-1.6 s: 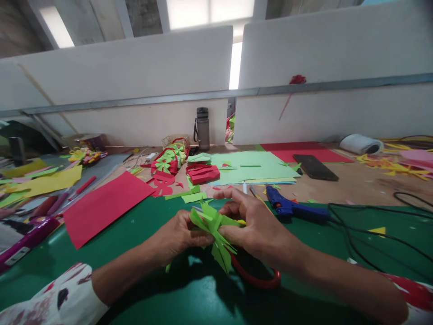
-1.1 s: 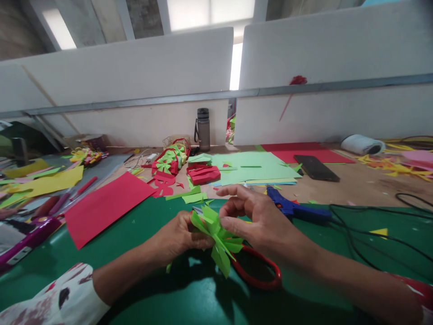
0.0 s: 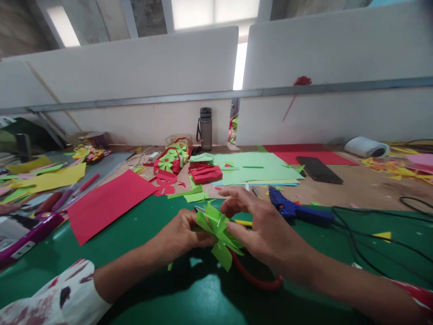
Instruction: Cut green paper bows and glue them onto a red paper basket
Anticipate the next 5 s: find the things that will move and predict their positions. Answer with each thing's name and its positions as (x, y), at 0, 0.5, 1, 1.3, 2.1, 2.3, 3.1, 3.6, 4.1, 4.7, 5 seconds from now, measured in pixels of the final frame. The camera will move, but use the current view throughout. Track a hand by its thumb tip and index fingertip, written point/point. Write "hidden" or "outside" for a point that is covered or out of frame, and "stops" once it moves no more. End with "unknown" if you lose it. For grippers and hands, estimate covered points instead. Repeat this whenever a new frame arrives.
green paper bow cutout: (219, 234) (220, 232) (218, 230) (219, 233) (216, 235) (218, 232) (220, 234) (219, 235) (218, 226) (212, 220) (213, 224)
left hand: (224, 243)/(221, 245) (229, 249)/(223, 245) (225, 235)/(221, 226) (225, 242)/(225, 227) (222, 232)/(226, 229) (225, 231)/(226, 228) (224, 240)/(227, 234) (224, 241)/(229, 238) (219, 231)/(224, 237) (210, 224)/(213, 233) (213, 231)/(214, 243)
right hand: (228, 222)/(214, 196) (226, 231)/(211, 204) (224, 227)/(213, 204) (222, 222)/(213, 204) (224, 228)/(212, 203) (226, 232)/(211, 200) (227, 231)/(212, 201) (223, 236)/(211, 203) (226, 230)/(212, 199) (228, 221)/(215, 194) (227, 222)/(215, 192)

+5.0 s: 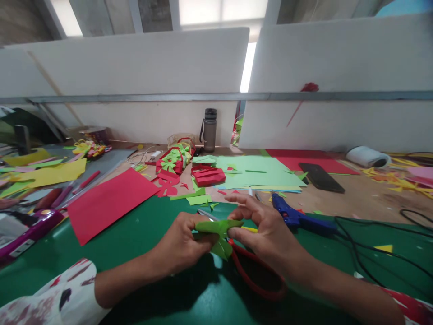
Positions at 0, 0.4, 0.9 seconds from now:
green paper bow cutout: (219, 232) (214, 228) (216, 222)
left hand: (219, 239)/(220, 251) (223, 230)/(226, 219) (227, 225)/(230, 211)
right hand: (233, 230)/(222, 199) (225, 219)/(224, 197) (225, 238)/(226, 193)

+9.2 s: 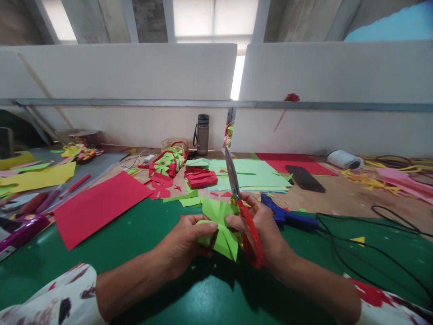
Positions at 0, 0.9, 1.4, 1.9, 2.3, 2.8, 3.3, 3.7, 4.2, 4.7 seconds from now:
green paper bow cutout: (219, 227) (194, 202) (196, 209) (196, 215) (196, 218) stops
scissors with red and yellow handles: (240, 206) (244, 219) (245, 226) (245, 228) (245, 230) (243, 231) (242, 232) (243, 232) (245, 236) (245, 236)
left hand: (222, 224)/(218, 228) (194, 205)/(194, 207) (198, 213)/(198, 213) (197, 217)/(198, 215) (196, 220)/(196, 217) (195, 222)/(195, 220) (195, 223)/(194, 222) stops

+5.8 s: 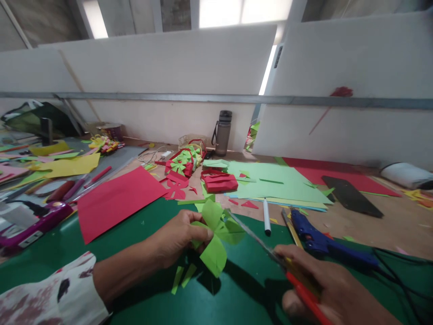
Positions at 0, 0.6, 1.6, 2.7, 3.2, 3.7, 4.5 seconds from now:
green paper bow cutout: (215, 234) hidden (193, 199) (233, 244) (238, 248) (237, 254) (236, 255)
scissors with red and yellow handles: (283, 263) (243, 251) (229, 233) (211, 212) stops
right hand: (285, 291)/(269, 265) (247, 254)/(242, 244) (252, 250)/(240, 233) (272, 247)/(271, 232) (251, 255)/(248, 244) (237, 244)/(238, 249) (239, 248)/(240, 255)

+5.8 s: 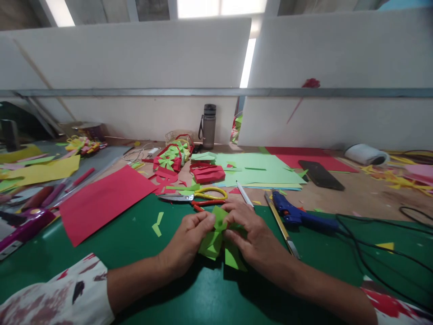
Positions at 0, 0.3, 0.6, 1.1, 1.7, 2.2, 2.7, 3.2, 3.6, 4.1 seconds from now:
green paper bow cutout: (229, 239) (225, 237) (230, 235) (242, 255) (237, 271) (239, 266) stops
green paper bow cutout: (211, 240) (209, 230) (196, 216) (163, 196) (165, 210) stops
blue hot glue gun: (296, 216) (296, 216) (296, 216) (296, 216) (296, 216) (296, 216) (296, 216) (296, 216) (292, 215) (336, 200)
left hand: (218, 215)/(221, 231) (219, 218)/(217, 224) (197, 206)/(195, 209) (161, 189)/(160, 188) (217, 263)/(228, 264) (240, 300)/(230, 285) (227, 287)/(218, 284) (235, 294)/(234, 285) (234, 293)/(231, 282) (232, 288)/(226, 280)
right hand: (227, 228)/(227, 234) (229, 224)/(230, 230) (235, 225)/(235, 230) (240, 240)/(247, 243) (243, 237)/(229, 224) (255, 269)/(250, 281) (254, 261)/(251, 273) (256, 258)/(257, 265) (309, 223)/(297, 208) (310, 209)/(315, 210)

